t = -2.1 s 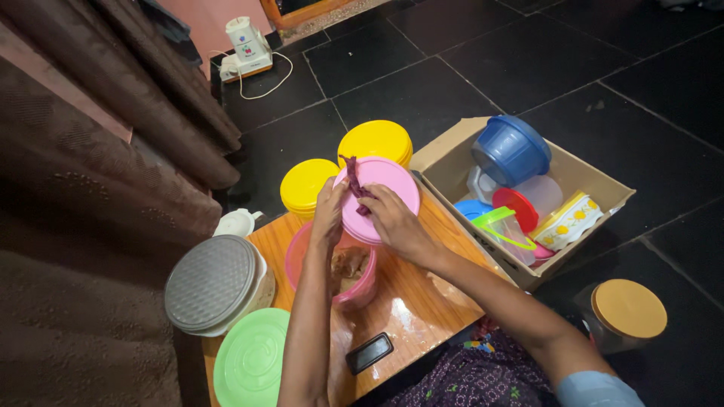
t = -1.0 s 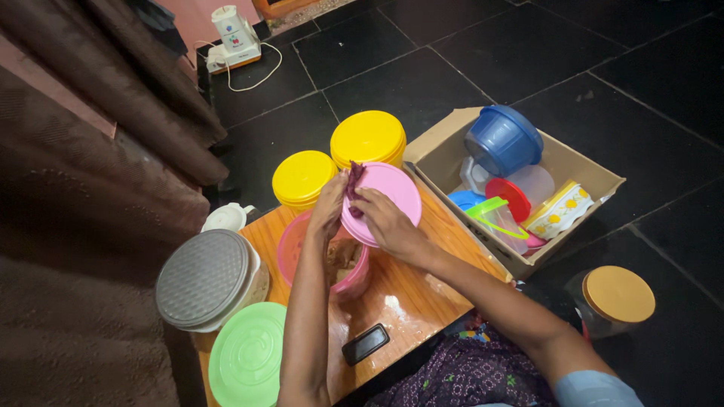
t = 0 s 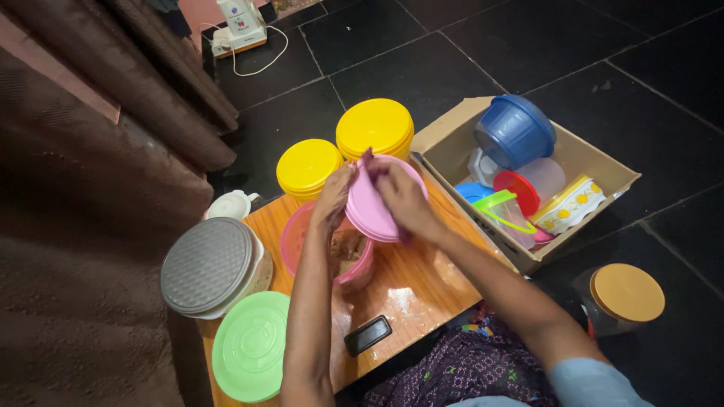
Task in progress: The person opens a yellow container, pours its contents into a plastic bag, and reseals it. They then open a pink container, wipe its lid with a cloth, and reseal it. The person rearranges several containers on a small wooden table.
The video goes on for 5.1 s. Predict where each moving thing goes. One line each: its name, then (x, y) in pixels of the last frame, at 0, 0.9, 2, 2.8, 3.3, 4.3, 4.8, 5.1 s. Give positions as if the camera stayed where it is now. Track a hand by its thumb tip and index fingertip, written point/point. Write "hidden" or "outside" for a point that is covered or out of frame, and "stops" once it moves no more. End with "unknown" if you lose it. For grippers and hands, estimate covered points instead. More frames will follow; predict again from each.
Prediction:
maroon cloth: (374, 170) (398, 225) (365, 201) (380, 223) (369, 194) (389, 200) (396, 242) (408, 261)
right hand: (381, 179)/(374, 168) (405, 230)/(396, 215) (384, 217)/(372, 202) (398, 237)/(384, 218) (380, 202)/(370, 186) (404, 202)/(394, 174) (411, 256)/(395, 231) (414, 268)/(398, 254)

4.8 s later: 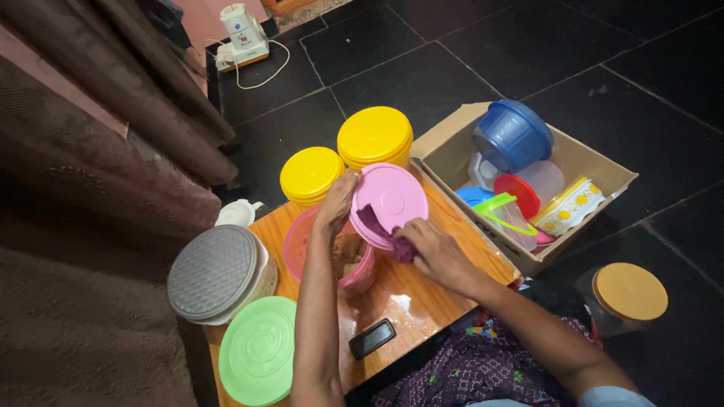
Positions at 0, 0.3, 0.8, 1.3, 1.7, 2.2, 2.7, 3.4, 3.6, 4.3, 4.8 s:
maroon cloth: (397, 243) (408, 261) (369, 212) (386, 218) (392, 180) (374, 190) (367, 187) (399, 232) (383, 226) (376, 219) (402, 220)
right hand: (412, 257)/(396, 232) (414, 268)/(399, 254) (367, 233)/(364, 204) (395, 235)/(379, 210) (396, 196)/(387, 177) (379, 204)/(370, 186) (377, 204)/(362, 186) (411, 251)/(395, 231) (398, 246)/(376, 225) (386, 237)/(373, 217) (405, 237)/(396, 218)

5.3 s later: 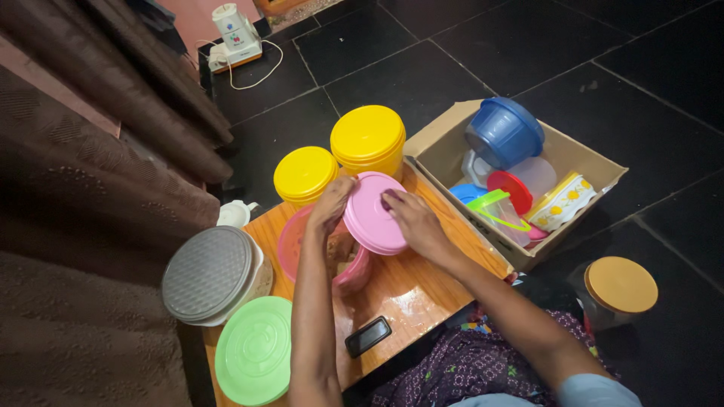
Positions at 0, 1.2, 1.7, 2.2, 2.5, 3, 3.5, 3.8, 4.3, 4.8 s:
round pink plastic lid: (379, 213) (379, 213) (378, 213) (375, 213) (375, 216) (376, 213) (380, 208) (375, 207) (379, 190) (401, 194)
maroon cloth: (388, 200) (372, 222) (392, 216) (369, 192) (387, 211) (382, 190) (364, 208) (386, 181) (419, 138) (414, 158)
left hand: (354, 179)/(359, 190) (355, 178)/(362, 189) (354, 178)/(359, 190) (352, 179)/(357, 190) (352, 180)/(359, 190) (352, 180)/(357, 188) (350, 176)/(359, 182) (346, 175)/(353, 183) (342, 169)/(351, 163) (389, 193)/(395, 167)
right hand: (392, 214)/(385, 194) (383, 238)/(370, 219) (399, 231)/(387, 211) (377, 205)/(367, 187) (393, 227)/(384, 207) (386, 205)/(380, 186) (376, 223)/(360, 205) (394, 195)/(384, 176) (411, 157)/(410, 136) (409, 184)/(402, 154)

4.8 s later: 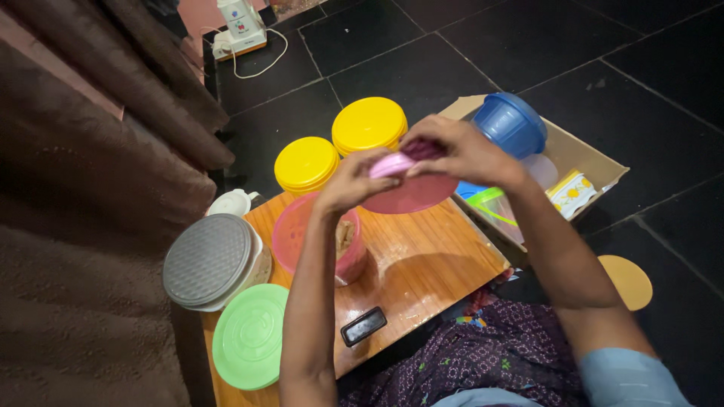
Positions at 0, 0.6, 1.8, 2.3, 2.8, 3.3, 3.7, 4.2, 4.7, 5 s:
round pink plastic lid: (407, 184) (389, 169) (392, 173) (377, 161) (384, 172) (384, 170) (397, 157) (387, 169) (387, 165) (381, 164)
maroon cloth: (422, 148) (375, 211) (366, 160) (392, 165) (388, 157) (382, 208) (383, 197) (409, 192) (456, 136) (396, 174)
left hand: (395, 183)/(402, 158) (350, 143)/(354, 123) (355, 147)/(364, 131) (338, 142)/(344, 125) (352, 149)/(361, 132) (344, 148)/(353, 133) (368, 158)/(363, 136) (356, 151)/(363, 138) (355, 153)/(353, 148) (350, 150)/(351, 148)
right hand: (415, 174)/(409, 144) (379, 220)/(367, 207) (374, 172)/(362, 149) (397, 181)/(386, 150) (398, 165)/(385, 140) (382, 225)/(371, 205) (385, 207)/(375, 187) (397, 204)/(393, 184) (436, 143)/(446, 130) (396, 192)/(391, 164)

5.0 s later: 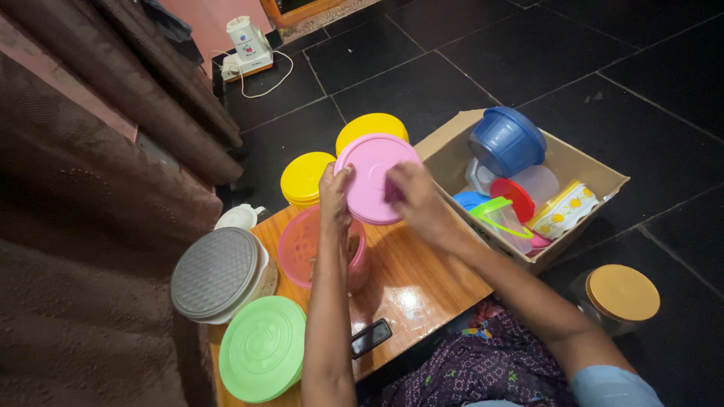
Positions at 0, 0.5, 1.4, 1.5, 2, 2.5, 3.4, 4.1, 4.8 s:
round pink plastic lid: (379, 179) (378, 181) (381, 185) (377, 183) (383, 189) (387, 197) (391, 206) (366, 177) (369, 174)
maroon cloth: (394, 189) (372, 180) (361, 196) (370, 177) (357, 160) (378, 143) (371, 157) (380, 169) (351, 195)
left hand: (349, 166)/(350, 164) (339, 162)/(343, 170) (335, 168)/(348, 164) (330, 167)/(343, 166) (338, 167)/(350, 165) (366, 185)/(364, 166) (377, 194)/(380, 183) (331, 169)/(344, 160) (331, 168)/(347, 159)
right hand: (394, 206)/(389, 179) (379, 195)/(368, 167) (366, 207)/(357, 189) (378, 192)/(367, 172) (362, 169)/(357, 158) (373, 141)/(381, 140) (374, 147)/(380, 141) (390, 181)/(379, 154) (366, 202)/(352, 183)

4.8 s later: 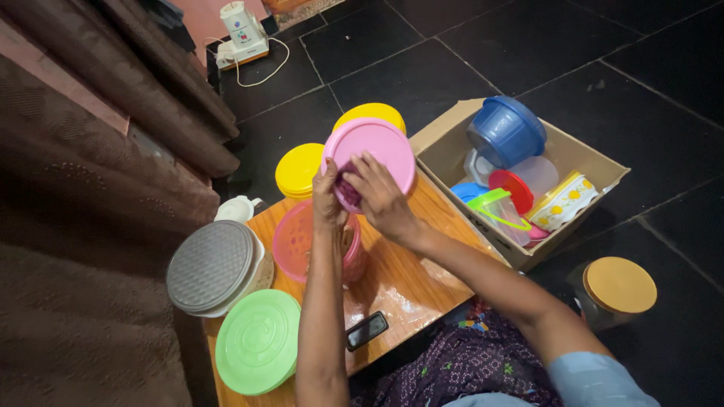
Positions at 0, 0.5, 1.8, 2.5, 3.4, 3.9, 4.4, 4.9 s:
round pink plastic lid: (368, 165) (366, 164) (365, 164) (366, 166) (361, 168) (337, 203) (321, 226) (324, 229)
maroon cloth: (348, 187) (353, 190) (376, 165) (383, 203) (375, 147) (403, 198) (388, 232) (385, 228)
left hand: (328, 158)/(345, 150) (326, 159)/(342, 151) (326, 162)/(344, 151) (321, 162)/(341, 151) (326, 160)/(334, 148) (295, 196)/(289, 181) (287, 222)/(286, 214) (288, 223)/(281, 215)
right hand: (364, 193)/(349, 174) (366, 200)/(353, 185) (394, 178)/(381, 161) (387, 210)/(381, 199) (379, 157)/(371, 132) (386, 170)/(394, 189) (357, 216)/(373, 225) (358, 211)/(369, 213)

